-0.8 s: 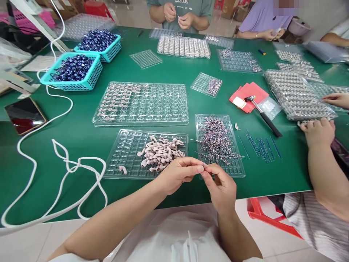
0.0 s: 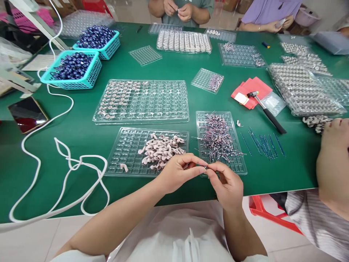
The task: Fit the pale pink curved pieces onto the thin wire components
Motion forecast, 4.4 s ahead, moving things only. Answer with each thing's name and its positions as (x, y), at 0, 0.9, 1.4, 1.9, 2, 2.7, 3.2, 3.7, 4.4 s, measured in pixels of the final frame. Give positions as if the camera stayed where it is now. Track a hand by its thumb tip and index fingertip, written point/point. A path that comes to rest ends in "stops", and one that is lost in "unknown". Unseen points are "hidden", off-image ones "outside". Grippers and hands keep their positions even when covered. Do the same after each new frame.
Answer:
thin wire component: (206, 168) (203, 172) (202, 168) (203, 168) (203, 168) (205, 168) (207, 166) (210, 164) (196, 179)
left hand: (205, 169)/(207, 167) (204, 171)/(197, 175) (203, 167)/(196, 172) (203, 166)/(197, 171) (203, 166)/(198, 170) (203, 166)/(198, 171) (200, 165)/(195, 169) (196, 162)/(202, 155) (202, 158)/(206, 157)
right hand: (209, 172)/(208, 170) (208, 175)/(203, 172) (206, 172)/(204, 169) (206, 171)/(204, 170) (208, 170)/(206, 171) (211, 169)/(210, 172) (214, 167)/(213, 170) (217, 166)/(216, 168) (203, 181)/(200, 179)

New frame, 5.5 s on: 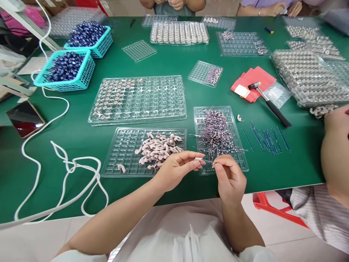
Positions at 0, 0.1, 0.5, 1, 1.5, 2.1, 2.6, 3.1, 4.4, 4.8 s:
pale pink curved piece: (198, 159) (199, 160) (200, 159) (200, 160) (201, 161) (202, 163) (202, 163) (202, 165) (202, 165) (205, 167)
left hand: (203, 163)/(204, 158) (203, 163)/(205, 159) (202, 164)/(205, 160) (200, 164)/(201, 159) (199, 163)/(202, 159) (199, 164)/(203, 160) (199, 165)/(203, 163) (201, 167)/(204, 165) (202, 167)/(204, 166) (202, 169)/(206, 168)
right hand: (218, 165)/(216, 165) (218, 165)/(216, 165) (214, 165)/(213, 165) (210, 166)/(209, 165) (209, 165)/(207, 165) (205, 168)/(208, 158) (208, 168)/(206, 166) (208, 169)/(207, 167) (208, 171)/(206, 167) (209, 171)/(209, 165)

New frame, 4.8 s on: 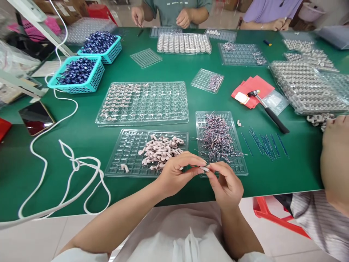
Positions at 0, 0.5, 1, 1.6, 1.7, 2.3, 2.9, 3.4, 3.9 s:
pale pink curved piece: (205, 169) (172, 155) (104, 119) hidden hidden hidden hidden hidden hidden
left hand: (202, 170)/(207, 169) (171, 159)/(172, 156) (107, 121)/(107, 119) (112, 115)/(110, 119) (121, 116)/(120, 120) (189, 159)/(193, 157) (202, 166)/(201, 168) (201, 165)/(198, 171) (204, 168)/(196, 172)
right hand: (209, 173)/(210, 167) (212, 171)/(213, 168) (209, 172)/(211, 168) (224, 168)/(222, 165) (221, 164)/(218, 161) (205, 153)/(203, 156) (208, 169)/(204, 168) (207, 172)/(206, 170) (206, 173)/(204, 171)

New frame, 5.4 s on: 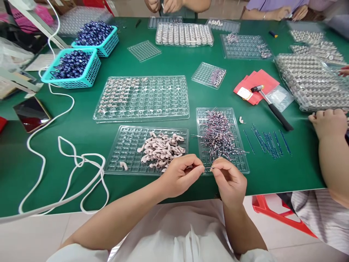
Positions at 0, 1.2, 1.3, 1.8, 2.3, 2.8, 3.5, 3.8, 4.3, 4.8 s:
thin wire component: (208, 169) (210, 164) (210, 163) (208, 163) (208, 163) (207, 163) (205, 162) (207, 163) (207, 165) hidden
pale pink curved piece: hidden (199, 159) (198, 158) (198, 159) (200, 159) (201, 161) (202, 162) (204, 163) (204, 164) (205, 165)
left hand: (201, 167)/(201, 176) (201, 157)/(201, 157) (201, 157)/(202, 154) (204, 159)/(202, 160) (204, 160)/(202, 161) (203, 163)/(204, 162) (200, 162)/(204, 162) (202, 163)/(205, 162) (202, 165)/(207, 166) (202, 166)/(207, 166)
right hand: (215, 169)/(214, 172) (218, 167)/(218, 167) (217, 167)/(217, 167) (216, 168)/(215, 167) (215, 168)/(213, 166) (211, 166)/(208, 166) (208, 167)/(205, 163) (209, 169)/(209, 164) (209, 169)/(207, 166) (209, 170)/(207, 167)

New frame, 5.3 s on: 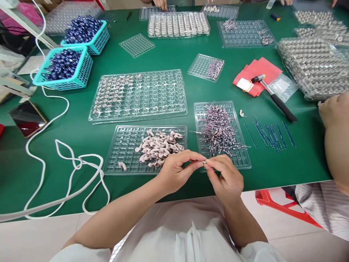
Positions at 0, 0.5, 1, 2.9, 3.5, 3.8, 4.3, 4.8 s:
pale pink curved piece: (204, 162) (193, 157) hidden hidden hidden hidden hidden hidden
thin wire component: hidden hidden hidden hidden (201, 153) (200, 157) (199, 162) (202, 163)
pale pink curved piece: hidden hidden hidden hidden (174, 140) (185, 158) stops
long white cable: (77, 162) (77, 162) (77, 162) (16, 212) (39, 207) stops
left hand: (200, 163)/(205, 162) (192, 158)/(194, 155) (119, 132)/(120, 127) (12, 115)/outside (176, 142)/(179, 140) (205, 166)/(201, 165) (196, 159)/(195, 166) (201, 162)/(199, 168)
right hand: (208, 166)/(205, 164) (209, 167)/(208, 157) (209, 167)/(207, 163) (197, 132)/(199, 133) (204, 149)/(203, 151) (207, 169)/(201, 168) (201, 168)/(198, 164) (207, 167)/(204, 166)

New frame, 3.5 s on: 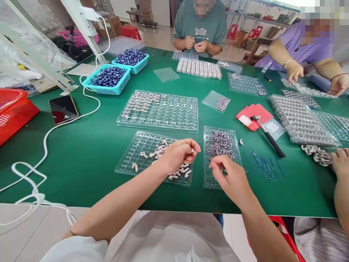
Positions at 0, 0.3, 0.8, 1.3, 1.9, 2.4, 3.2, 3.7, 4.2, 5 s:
thin wire component: (210, 167) (209, 169) (207, 174) (210, 176) (207, 178) (210, 181) (210, 179) (212, 180) stops
pale pink curved piece: (193, 151) (198, 168) (194, 168) (195, 170) (196, 171) (196, 172) stops
left hand: (194, 153)/(197, 152) (215, 176)/(209, 176) (205, 171)/(203, 177) (209, 174)/(206, 180) (210, 170)/(205, 183) (210, 179)/(205, 184) stops
right hand: (213, 163)/(211, 165) (213, 181)/(210, 178) (208, 180)/(208, 175) (213, 180)/(211, 178) (212, 183)/(211, 180) (212, 183)/(211, 181) (213, 182)/(212, 182) (216, 181)/(216, 184) stops

